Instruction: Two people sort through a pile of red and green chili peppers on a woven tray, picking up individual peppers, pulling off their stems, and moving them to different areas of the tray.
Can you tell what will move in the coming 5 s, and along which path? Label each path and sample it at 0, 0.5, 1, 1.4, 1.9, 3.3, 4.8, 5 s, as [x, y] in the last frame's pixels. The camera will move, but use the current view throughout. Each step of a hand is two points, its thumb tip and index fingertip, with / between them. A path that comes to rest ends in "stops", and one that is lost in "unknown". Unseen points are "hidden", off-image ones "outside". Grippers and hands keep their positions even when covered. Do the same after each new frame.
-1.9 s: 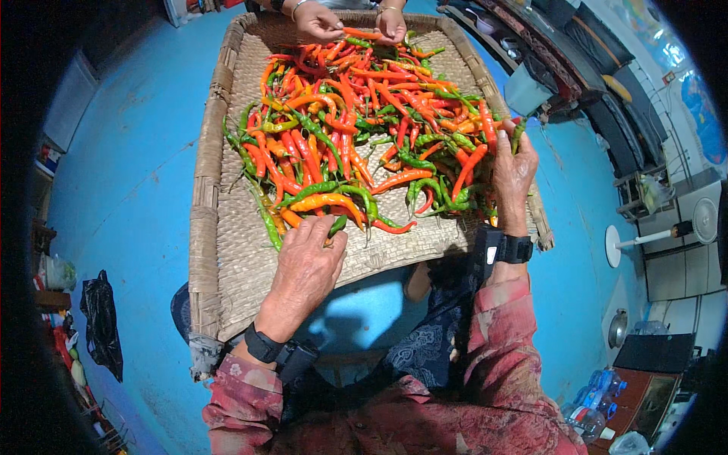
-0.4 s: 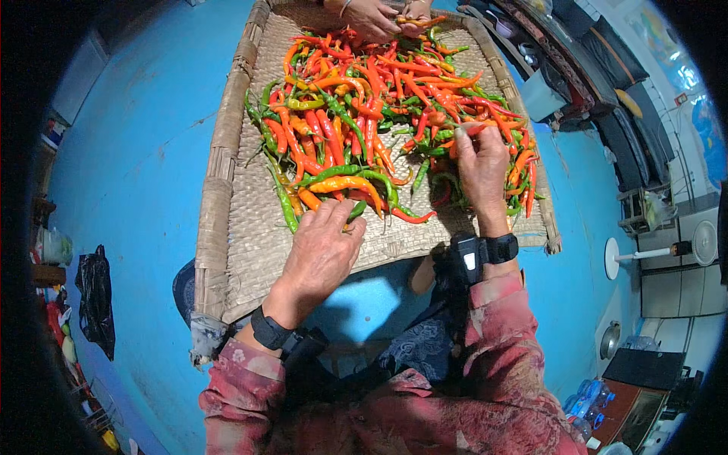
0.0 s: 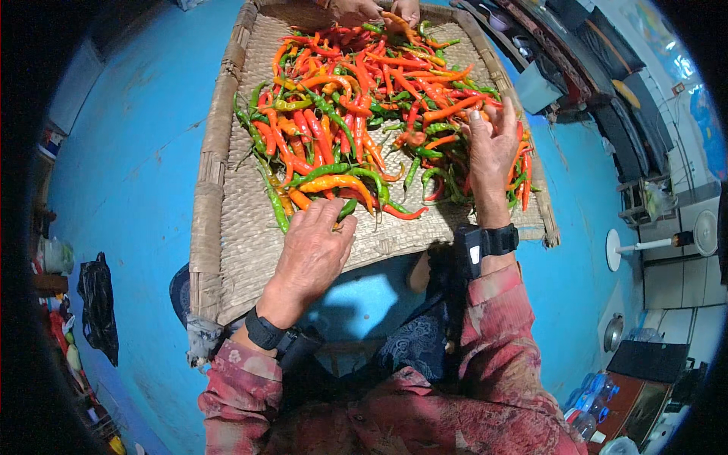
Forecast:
long orange-red chili: [452, 109] [431, 103] stops
long green chili: [322, 172] [322, 172] [322, 172] [344, 163] [413, 143] [447, 125] hidden hidden
thick orange chili: hidden hidden hidden hidden [369, 140] [369, 140] [394, 125] [467, 106]
right hand: [474, 108]/[493, 97] [368, 170]/[371, 152] [371, 168]/[377, 146] [394, 152]/[390, 140] [450, 120]/[447, 121] [480, 124]/[479, 123] [397, 147]/[398, 125] [459, 121]/[461, 108]

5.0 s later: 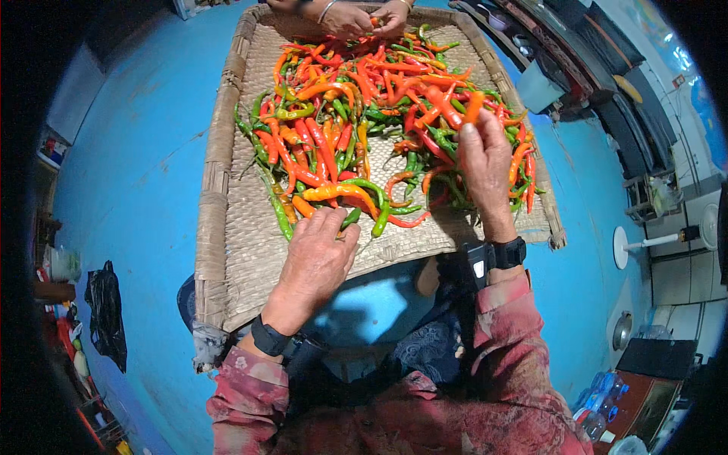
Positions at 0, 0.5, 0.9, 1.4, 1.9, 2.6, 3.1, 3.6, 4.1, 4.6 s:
thick orange chili: [472, 109] [542, 120] [550, 123] hidden hidden hidden hidden hidden hidden hidden
curved yellow-orange chili: [340, 191] [340, 191] [340, 191] [340, 191] [336, 191] [528, 111] [519, 118] stops
hooked green chili: [380, 193] [380, 193] [380, 193] [380, 193] [380, 193] [380, 193] [359, 182] [357, 184] [378, 157] [465, 120]
right hand: [465, 124]/[467, 111] [527, 128]/[528, 128] [534, 127]/[539, 123] [384, 181]/[384, 167] [358, 199]/[357, 182] [543, 120]/[545, 118] [377, 182]/[379, 171] [366, 190]/[369, 180] [399, 160]/[403, 157] [414, 148]/[409, 152]

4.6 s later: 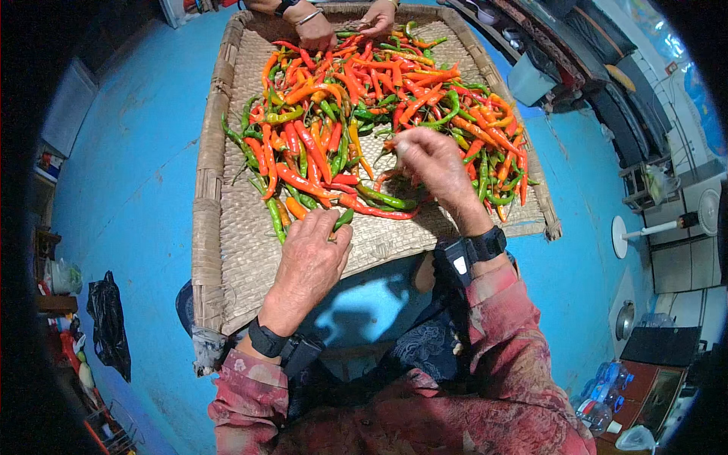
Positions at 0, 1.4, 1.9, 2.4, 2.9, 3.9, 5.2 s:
long curved red chili: [373, 210] [373, 210] [357, 205] [359, 206] [359, 194] [461, 104] [461, 104]
slender red chili: hidden [342, 189] [342, 189] [342, 189] [342, 189] [342, 189] [399, 138]
right hand: [400, 145]/[396, 149] [383, 179]/[387, 174] [374, 209]/[379, 195] [376, 208]/[385, 199] [383, 199]/[389, 194] [388, 149]/[387, 142] [411, 145]/[408, 137]

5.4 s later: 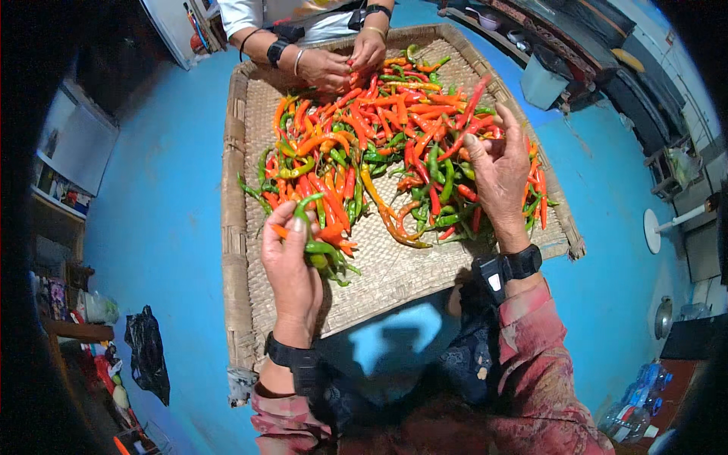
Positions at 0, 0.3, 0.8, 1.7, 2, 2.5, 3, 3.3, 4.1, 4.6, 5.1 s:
slender red chili: [472, 105] [460, 137] stops
slender orange chili: [318, 234] [325, 236] [342, 231] [349, 233] [351, 233] [422, 128] hidden hidden hidden hidden hidden
thick red-orange chili: hidden hidden [331, 218] [333, 233] [336, 237] [336, 243] [341, 218] [400, 140] hidden hidden hidden
wrinkled green chili: [323, 249] [322, 249] [310, 257] [325, 278] [330, 277] [327, 273] [326, 268] [324, 261] [335, 215] [374, 179] [439, 142]
smooth curved green chili: [303, 213] [309, 216] [301, 223] hidden hidden hidden hidden hidden [321, 191] [285, 204] [343, 216]
left hand: [299, 219]/[294, 203] [300, 218]/[298, 202] [287, 223]/[285, 209] [306, 222]/[314, 208] [331, 230]/[325, 215] [315, 224]/[314, 216] [301, 222]/[308, 216] [295, 222]/[307, 213] [327, 225]/[331, 207] [281, 224]/[300, 219] [351, 238]/[361, 230]
right hand: [465, 139]/[485, 115] [362, 240]/[362, 223] [370, 227]/[379, 227] [358, 266]/[348, 258] [347, 259]/[342, 244] [426, 149]/[409, 147] [354, 237]/[358, 247] [375, 204]/[369, 184] [349, 224]/[344, 219] [383, 187]/[372, 196] [352, 223]/[343, 222]

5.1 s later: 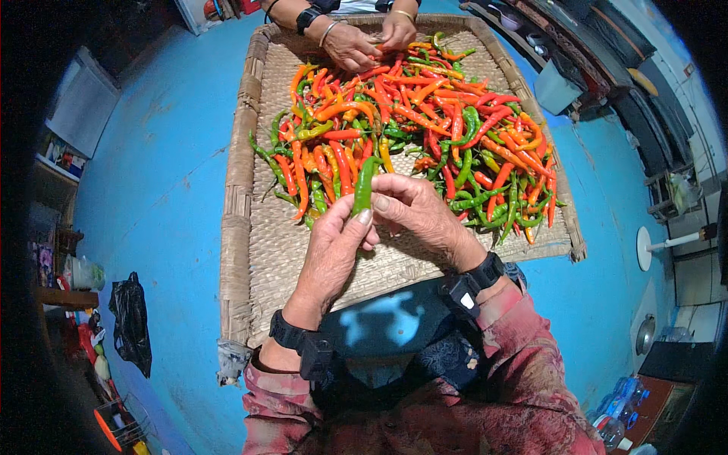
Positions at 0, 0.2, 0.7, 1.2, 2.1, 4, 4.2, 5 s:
smooth curved green chili: [364, 188] [386, 195] [452, 142] hidden hidden hidden hidden hidden
plump orange-red chili: hidden hidden hidden hidden hidden [342, 233] [334, 231] [494, 126]
left hand: [371, 210]/[380, 204] [383, 219]/[394, 215] [347, 199]/[359, 198] [320, 194]/[327, 190] [329, 195]/[324, 178] [305, 194]/[325, 188] [305, 195]/[323, 189] [320, 198]/[327, 189]
right hand: [376, 195]/[362, 194] [382, 202]/[366, 208] [475, 124]/[461, 134] [359, 193]/[365, 159] [356, 211]/[359, 205] [348, 234]/[346, 216] [347, 239]/[341, 226] [372, 216]/[373, 193]

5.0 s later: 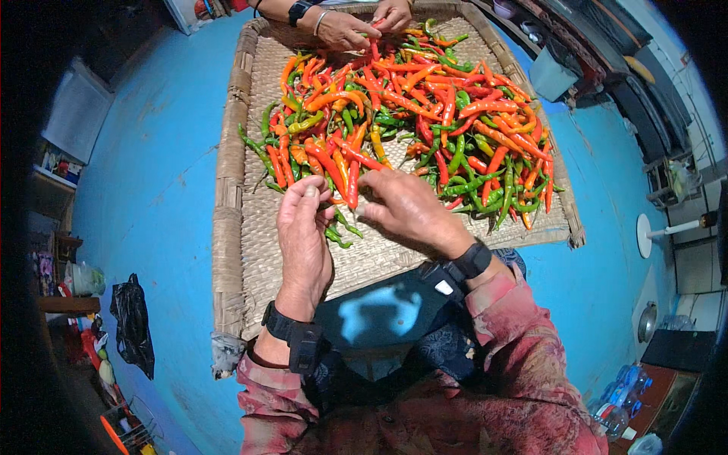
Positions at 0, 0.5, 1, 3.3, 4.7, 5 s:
red-orange chili: hidden hidden hidden [354, 184] [484, 110] [484, 110]
left hand: [310, 187]/[317, 178] [305, 184]/[302, 171] [338, 214]/[329, 188] [348, 228]/[346, 220] [354, 218]/[333, 173] [364, 230]/[348, 182]
right hand: [364, 204]/[365, 180] [372, 203]/[368, 199] [360, 201]/[364, 197] [365, 198]/[355, 148] [418, 127]/[405, 124] [418, 132]/[409, 123]

